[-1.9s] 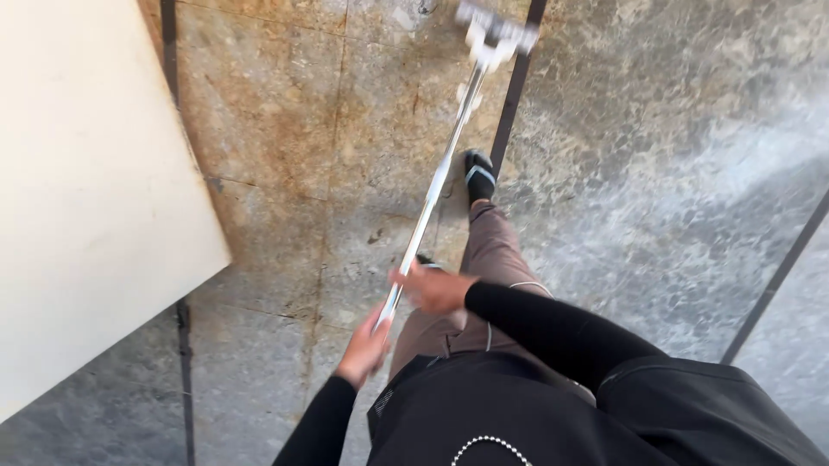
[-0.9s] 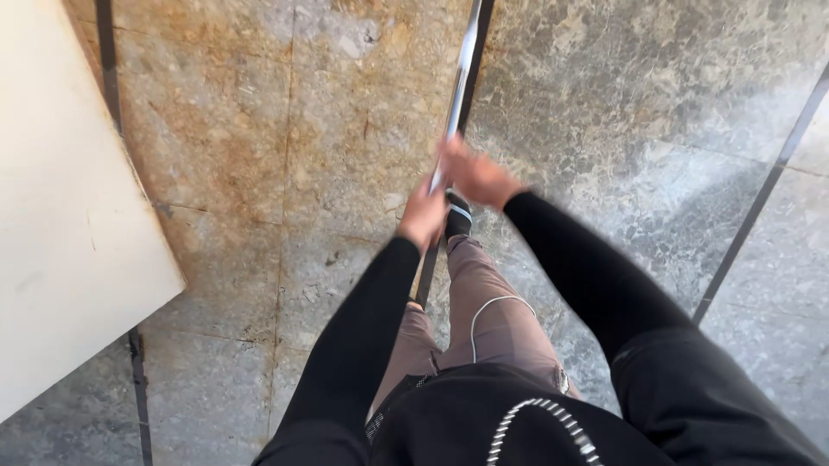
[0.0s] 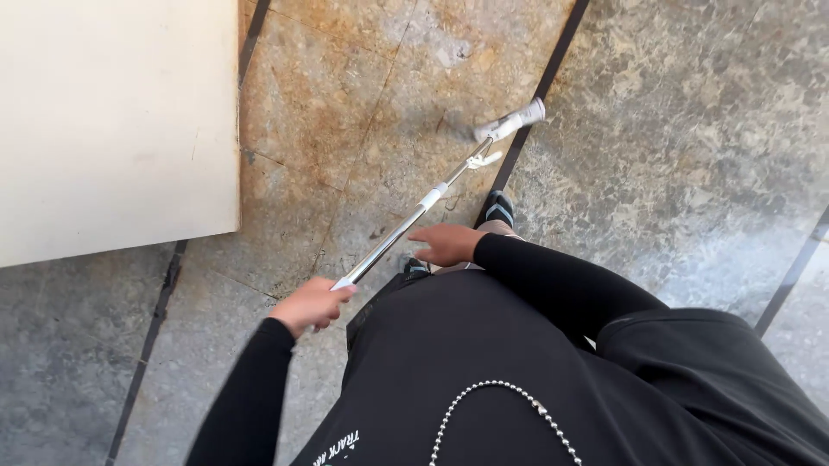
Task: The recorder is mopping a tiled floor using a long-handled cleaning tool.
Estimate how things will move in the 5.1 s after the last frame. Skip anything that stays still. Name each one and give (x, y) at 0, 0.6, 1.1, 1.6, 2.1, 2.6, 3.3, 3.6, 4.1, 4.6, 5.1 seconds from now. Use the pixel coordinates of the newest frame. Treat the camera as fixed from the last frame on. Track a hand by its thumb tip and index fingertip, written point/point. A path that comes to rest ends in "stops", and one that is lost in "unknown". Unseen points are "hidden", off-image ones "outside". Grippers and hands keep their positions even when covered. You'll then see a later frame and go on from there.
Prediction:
white and silver sponge mop: (433, 198) (521, 91) (511, 58) (383, 197) outside (419, 45) (357, 55) outside (305, 49) (234, 113) outside
left hand: (352, 289)/(345, 301) (473, 177)/(469, 197) (465, 156)/(469, 165) (315, 315)/(326, 324) (451, 83)/(454, 95) (372, 158)/(375, 170) (320, 163)/(329, 173) (375, 28)/(382, 41) (257, 156)/(267, 171) (174, 219)/(189, 230) outside/(292, 8)
right hand: (418, 257)/(408, 238) (480, 170)/(477, 154) (473, 149)/(473, 126) (347, 293)/(332, 284) (447, 69)/(449, 64) (382, 134)/(381, 111) (326, 149)/(331, 131) (364, 15)/(370, 18) (267, 132)/(262, 127) (187, 199)/(178, 194) outside

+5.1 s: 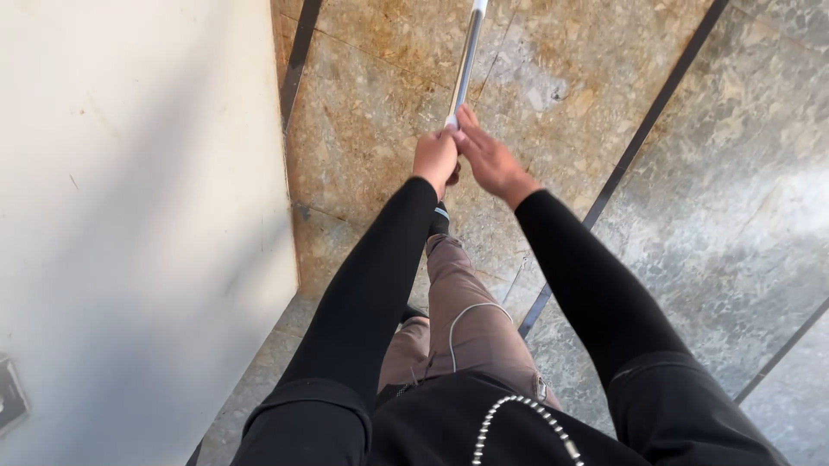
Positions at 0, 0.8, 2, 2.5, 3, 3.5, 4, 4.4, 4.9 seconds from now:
white and silver sponge mop: (477, 16) (328, 282) (328, 226) (300, 257) (308, 165) (314, 410) (293, 409) (278, 272) (295, 371)
left hand: (450, 130)/(460, 145) (293, 442)/(309, 437) (332, 375)/(337, 357) (309, 408)/(313, 386) (338, 298)/(342, 277) outside outside (296, 364)/(311, 349) outside/(297, 465)
right hand: (456, 138)/(454, 117) (321, 430)/(298, 422) (329, 349)/(321, 333) (315, 377)/(297, 354) (342, 276)/(332, 243) outside outside (304, 349)/(301, 319) (315, 465)/(289, 448)

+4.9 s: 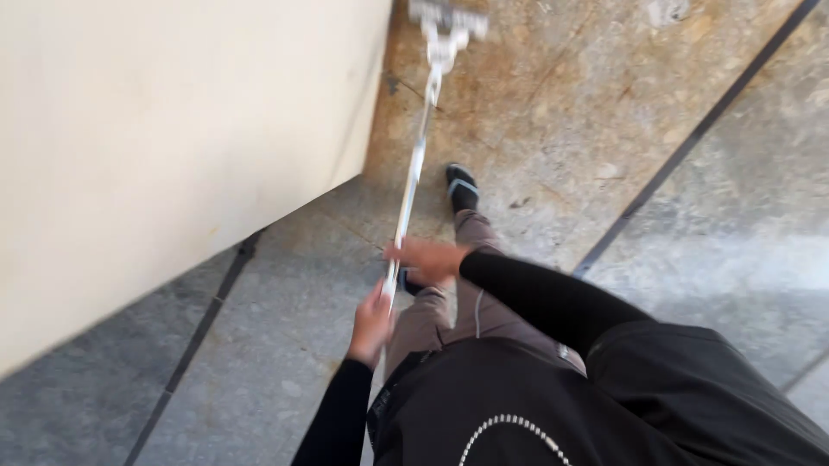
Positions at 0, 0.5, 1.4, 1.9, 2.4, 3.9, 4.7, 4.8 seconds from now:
white and silver sponge mop: (417, 162) (403, 255) (482, 140) (433, 195) outside (638, 64) (453, 297) (450, 303)
left hand: (385, 295)/(388, 279) (347, 394)/(349, 376) (432, 273)/(434, 257) (368, 331)/(371, 315) (537, 75)/(543, 77) (564, 161)/(569, 166) (364, 425)/(368, 407) (362, 431)/(365, 412)
right hand: (411, 276)/(385, 254) (387, 362)/(358, 349) (451, 249)/(438, 225) (411, 300)/(391, 274) (537, 80)/(532, 64) (561, 165)/(566, 141) (403, 409)/(381, 395) (403, 419)/(381, 407)

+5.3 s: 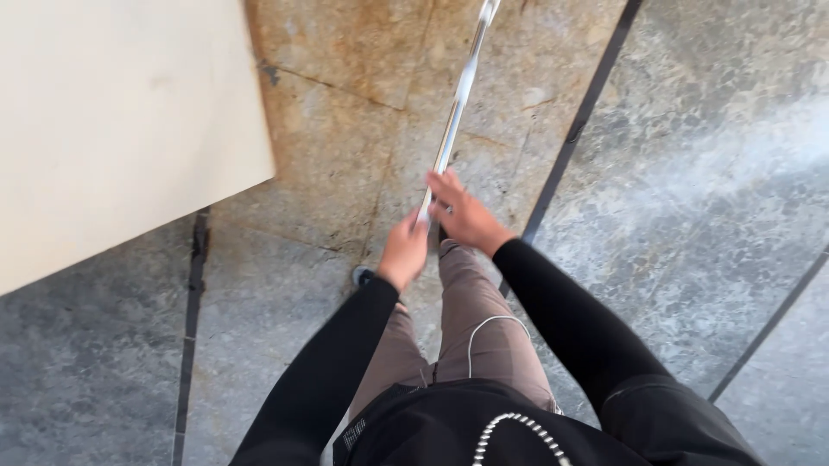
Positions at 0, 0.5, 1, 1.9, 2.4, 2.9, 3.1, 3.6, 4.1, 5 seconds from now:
white and silver sponge mop: (465, 84) (474, 121) (412, 308) (542, 179) (474, 344) (665, 166) (707, 141) (531, 354) (616, 253) (475, 334)
left hand: (423, 219)/(426, 209) (432, 253)/(436, 239) (350, 458)/(353, 437) (484, 301)/(486, 284) outside/(410, 460) (615, 273)/(617, 268) (646, 238)/(648, 233) outside/(463, 461) (555, 354)/(561, 359) outside
right hand: (432, 210)/(426, 181) (440, 250)/(429, 228) (384, 441)/(361, 434) (505, 296)/(495, 268) outside/(426, 451) (614, 263)/(603, 237) (656, 245)/(642, 222) outside/(476, 465) (569, 361)/(561, 330) outside/(435, 465)

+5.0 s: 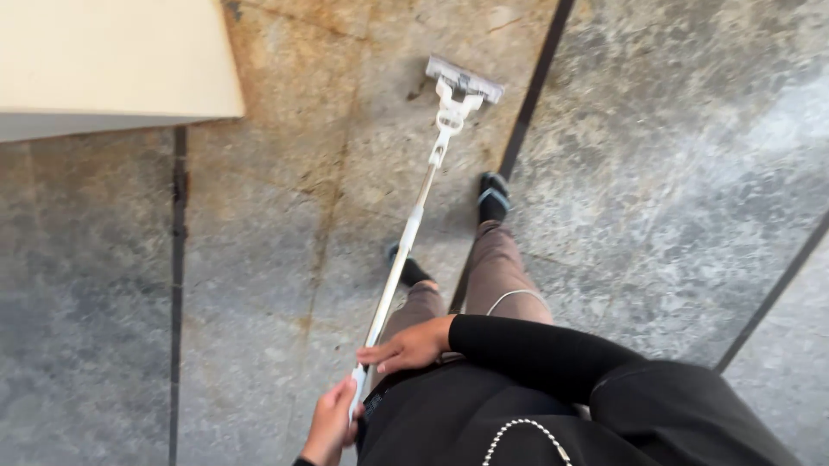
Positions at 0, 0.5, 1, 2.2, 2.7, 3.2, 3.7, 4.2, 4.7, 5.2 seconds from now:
white and silver sponge mop: (411, 230) (420, 122) outside outside (297, 100) (236, 168) outside (218, 120) (141, 146) (172, 115)
left hand: (352, 379)/(364, 376) (369, 260)/(381, 260) (418, 84)/(430, 93) (348, 35)/(359, 41) (258, 248)/(273, 256) (195, 312)/(212, 315) (253, 15)/(265, 22) (161, 272)/(183, 275) (118, 306)/(117, 320) (156, 254)/(173, 264)
right hand: (382, 368)/(359, 355) (391, 262)/(379, 236) (432, 91)/(427, 68) (348, 45)/(343, 21) (275, 246)/(252, 228) (195, 304)/(173, 288) (263, 7)/outside (199, 244)/(157, 229) (117, 245)/(126, 231) (192, 213)/(160, 192)

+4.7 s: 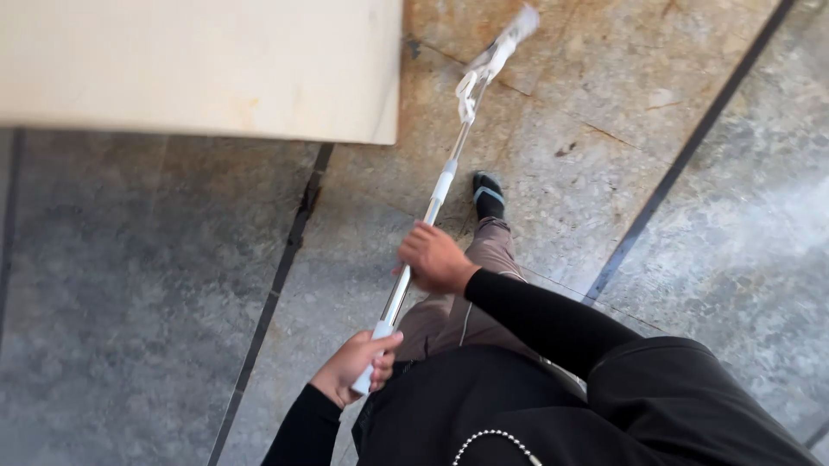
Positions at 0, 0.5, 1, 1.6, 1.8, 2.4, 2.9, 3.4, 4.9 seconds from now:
white and silver sponge mop: (443, 185) (455, 157) outside (455, 53) outside (435, 181) (451, 221) (619, 22) (767, 52)
left hand: (397, 335)/(389, 347) (425, 287)/(430, 297) (490, 77)/(500, 90) (436, 208)/(447, 212) (454, 68)/(462, 79) (397, 315)/(406, 312) (384, 357)/(389, 361) (569, 112)/(573, 120) (698, 173)/(696, 177)
right hand: (397, 273)/(409, 262) (446, 249)/(423, 224) (500, 76)/(492, 49) (461, 153)/(442, 146) (466, 61)/(462, 29) (418, 299)/(400, 279) (421, 316)/(405, 293) (565, 118)/(558, 106) (695, 162)/(700, 132)

